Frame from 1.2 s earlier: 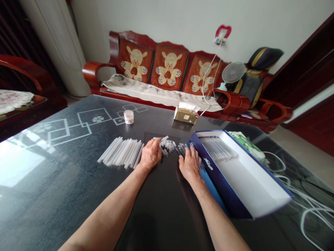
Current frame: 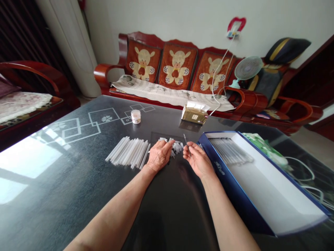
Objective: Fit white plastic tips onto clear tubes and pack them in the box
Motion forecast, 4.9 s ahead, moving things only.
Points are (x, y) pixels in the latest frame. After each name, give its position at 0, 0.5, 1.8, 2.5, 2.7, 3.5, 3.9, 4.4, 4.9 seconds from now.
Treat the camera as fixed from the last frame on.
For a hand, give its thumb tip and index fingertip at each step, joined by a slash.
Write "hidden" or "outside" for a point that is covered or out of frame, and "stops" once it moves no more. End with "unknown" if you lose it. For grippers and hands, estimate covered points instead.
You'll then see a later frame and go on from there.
thin pen refill: (187, 144) (198, 148) (181, 146) hidden hidden hidden hidden hidden hidden
left hand: (171, 146)/(174, 141) (174, 148)/(174, 145) (173, 148)/(177, 143) (170, 145)/(172, 141) (170, 145)/(172, 141) (175, 150)/(177, 145) (174, 149)/(174, 146) (176, 151)/(176, 149) (176, 152)/(176, 150)
right hand: (189, 147)/(188, 143) (195, 143)/(189, 146) (190, 143)/(190, 144) (169, 159)/(168, 161) (169, 161)/(168, 164) (178, 149)/(178, 145) (177, 149)/(176, 146) (180, 148)/(178, 151) (180, 147)/(178, 155)

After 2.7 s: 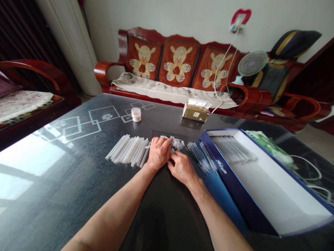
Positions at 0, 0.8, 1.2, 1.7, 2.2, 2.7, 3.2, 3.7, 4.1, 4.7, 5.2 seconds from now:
translucent white pen tube: (159, 146) (163, 146) (163, 147) (164, 147) (164, 147) (164, 147) (164, 148) (164, 147) (171, 138) (155, 133) (160, 135)
left hand: (171, 144)/(173, 140) (175, 148)/(178, 144) (174, 147)/(175, 145) (176, 150)/(177, 148) (176, 150)/(177, 149) (176, 150)/(177, 149) (176, 151)/(177, 150) (176, 151)/(177, 150) (167, 140)/(167, 143) (159, 134)/(160, 136) (160, 137)/(161, 134)
right hand: (170, 160)/(168, 163) (179, 147)/(178, 143) (178, 148)/(177, 144) (181, 147)/(179, 149) (181, 146)/(179, 153) (181, 145)/(179, 154) (181, 145)/(180, 155) (180, 145)/(179, 155) (187, 143)/(182, 148) (169, 155)/(165, 153) (161, 161)/(159, 162)

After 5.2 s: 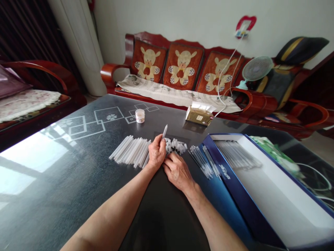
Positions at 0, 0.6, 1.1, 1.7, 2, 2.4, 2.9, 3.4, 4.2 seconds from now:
translucent white pen tube: (163, 137) (174, 145) (176, 151) (174, 151) (174, 151) (173, 151) (182, 152) (232, 153) hidden
small translucent pen cap: hidden (184, 147) (190, 146) (184, 149) (183, 149) (182, 149) (189, 154) hidden hidden
left hand: (163, 139)/(165, 136) (175, 147)/(176, 144) (178, 152)/(179, 149) (179, 152)/(179, 153) (179, 152)/(177, 154) (179, 153)/(177, 153) (180, 153)/(180, 148) (173, 147)/(174, 139) (173, 149)/(175, 148)
right hand: (164, 163)/(162, 164) (185, 150)/(185, 147) (192, 146)/(194, 143) (189, 146)/(188, 144) (188, 146)/(187, 145) (186, 146)/(186, 146) (185, 154)/(182, 153) (234, 155)/(232, 156) (189, 156)/(185, 155)

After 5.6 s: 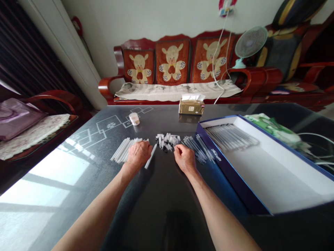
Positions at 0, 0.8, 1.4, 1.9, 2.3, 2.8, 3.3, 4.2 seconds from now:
translucent white pen tube: hidden (150, 145) (155, 144) (159, 144) stops
thin pen refill: hidden hidden hidden hidden hidden (184, 143) (193, 142) (180, 142)
left hand: (151, 146)/(149, 150) (154, 148)/(159, 146) (170, 146)/(174, 141) (171, 145)/(169, 144) (173, 146)/(170, 145) (170, 144)/(173, 140) (172, 145)/(172, 142) (169, 145)/(174, 138)
right hand: (177, 148)/(174, 149) (177, 148)/(174, 149) (177, 147)/(174, 149) (188, 146)/(187, 145) (188, 148)/(188, 149) (183, 141)/(184, 137) (189, 139)/(184, 142) (183, 139)/(183, 140)

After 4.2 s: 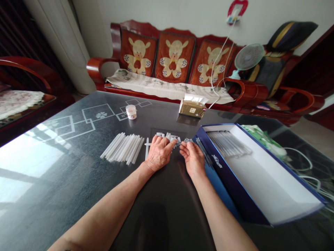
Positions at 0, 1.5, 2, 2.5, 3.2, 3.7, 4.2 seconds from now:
left hand: (172, 147)/(178, 140) (172, 147)/(175, 142) (174, 148)/(176, 143) (173, 148)/(176, 143) (174, 150)/(176, 146) stops
right hand: (188, 142)/(187, 143) (179, 146)/(180, 144) (177, 147)/(176, 144) (177, 147)/(175, 145) (178, 146)/(177, 151) stops

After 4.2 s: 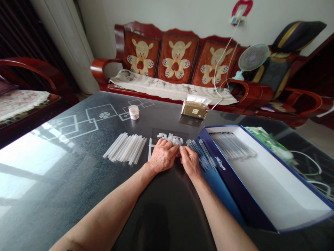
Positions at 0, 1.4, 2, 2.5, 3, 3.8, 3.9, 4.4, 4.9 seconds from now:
translucent white pen tube: (164, 146) (166, 135) (165, 138) (168, 140) (170, 141) (172, 146) stops
left hand: (176, 151)/(179, 148) (169, 137)/(171, 139) (167, 139)/(168, 134) (170, 141)/(172, 135) (172, 143)/(174, 137) (176, 148)/(177, 142) (177, 149)/(178, 143) (177, 149)/(177, 146) (176, 149)/(174, 152)
right hand: (181, 147)/(179, 154) (174, 151)/(171, 154) (186, 146)/(184, 143) (185, 142)/(179, 137) (184, 144)/(183, 138) (191, 142)/(192, 139) (192, 141)/(194, 139) (185, 143)/(186, 139) (185, 142)/(183, 140)

